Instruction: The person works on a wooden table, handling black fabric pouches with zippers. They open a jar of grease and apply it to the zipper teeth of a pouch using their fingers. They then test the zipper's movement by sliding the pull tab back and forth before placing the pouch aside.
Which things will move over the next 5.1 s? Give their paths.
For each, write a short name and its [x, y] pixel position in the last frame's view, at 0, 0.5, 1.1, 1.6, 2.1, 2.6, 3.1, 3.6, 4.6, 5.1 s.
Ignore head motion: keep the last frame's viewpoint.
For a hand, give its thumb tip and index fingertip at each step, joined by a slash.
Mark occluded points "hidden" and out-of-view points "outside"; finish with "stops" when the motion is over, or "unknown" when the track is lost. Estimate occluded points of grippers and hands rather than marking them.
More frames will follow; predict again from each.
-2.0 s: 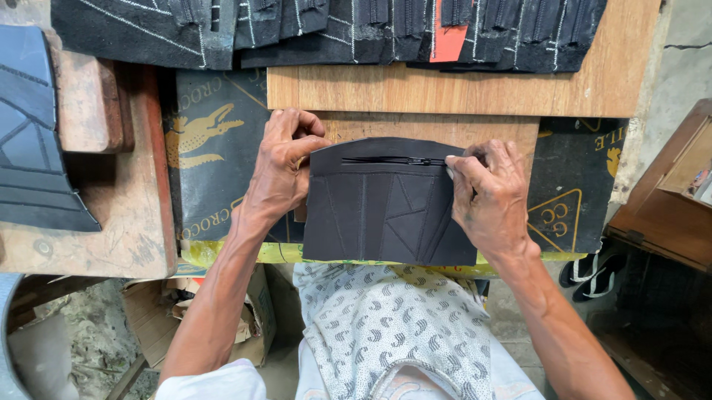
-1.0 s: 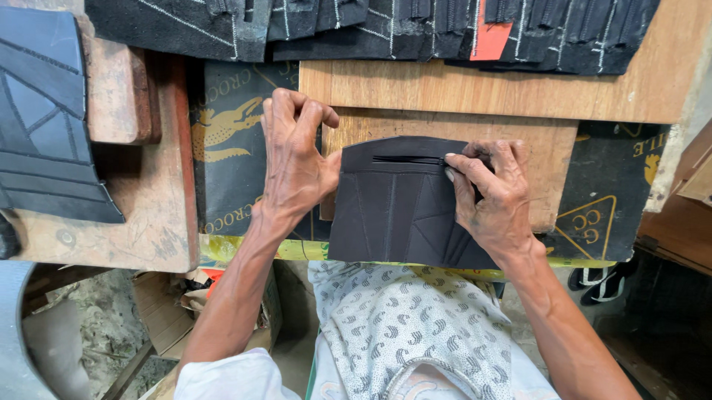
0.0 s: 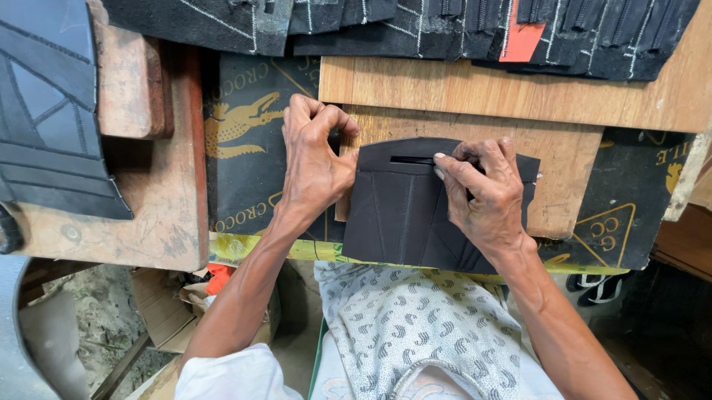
black zippered pouch panel: [432, 206] [434, 210] [436, 208] [436, 208] [437, 208] [436, 209] [436, 208] [437, 208] [434, 206] [447, 201]
left hand: [359, 153]/[349, 133] [368, 152]/[349, 131] [368, 151]/[350, 130] [367, 151]/[351, 128] [367, 152]/[350, 127] [362, 153]/[349, 125] [363, 156]/[350, 123] [355, 157]/[351, 128] [395, 153]/[402, 145] [464, 164]/[476, 155]
right hand: [442, 169]/[440, 158] [445, 171]/[444, 158] [449, 170]/[429, 158] [432, 171]/[424, 156] [415, 172]/[413, 158] [410, 172]/[405, 159] [402, 169]/[395, 156] [399, 170]/[396, 152] [429, 157]/[426, 150] [496, 166]/[502, 153]

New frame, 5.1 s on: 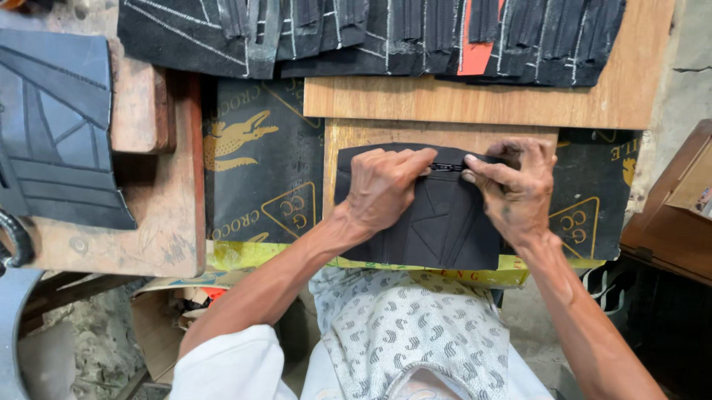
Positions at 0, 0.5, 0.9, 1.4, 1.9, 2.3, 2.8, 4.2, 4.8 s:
black zippered pouch panel: [421, 207] [416, 203] [465, 185] [433, 116] [434, 111] [428, 118] [428, 109] [294, 83] [31, 132]
left hand: [431, 172]/[438, 162] [370, 161]/[367, 128] [340, 176]/[343, 177] [438, 178]/[445, 149] [430, 176]/[432, 165] [355, 161]/[352, 158] [358, 159]/[360, 156] [174, 145]/[143, 128] [69, 230]/[78, 228]
right hand: [462, 175]/[464, 162] [472, 178]/[482, 145] [573, 195]/[584, 182] [466, 178]/[466, 167] [460, 174]/[461, 165] [468, 176]/[470, 166] [466, 179]/[468, 164] [515, 157]/[537, 148] [503, 158]/[508, 150]

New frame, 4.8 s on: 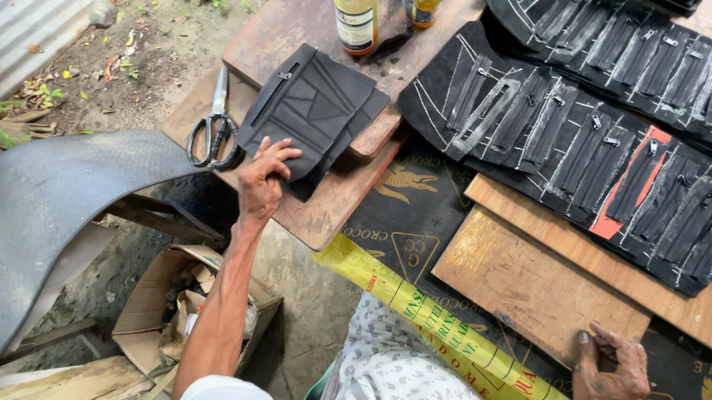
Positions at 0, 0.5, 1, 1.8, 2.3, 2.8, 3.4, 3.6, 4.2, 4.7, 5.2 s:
black zipper strip: [695, 247] [695, 247] [695, 247] [706, 285] outside [688, 282] [561, 286] [553, 283] [541, 282] stops
black fabric panel with slot: [682, 247] [682, 247] [682, 247] [706, 258] outside stops
left hand: [273, 171]/[283, 174] [268, 191]/[281, 194] [466, 210]/[498, 205] [584, 273]/[603, 268] [654, 270]/[666, 257] [668, 291]/[676, 268] [541, 276]/[541, 259] [536, 278]/[535, 261] [538, 286]/[546, 282] [536, 286]/[544, 281] [543, 285]/[548, 278]
right hand: [585, 335]/[593, 331] [582, 331]/[588, 326] outside outside outside [692, 286]/[705, 276] [588, 309]/[605, 293] [568, 302]/[584, 283] [558, 303]/[574, 284] [560, 305]/[578, 279] [571, 377]/[599, 334]

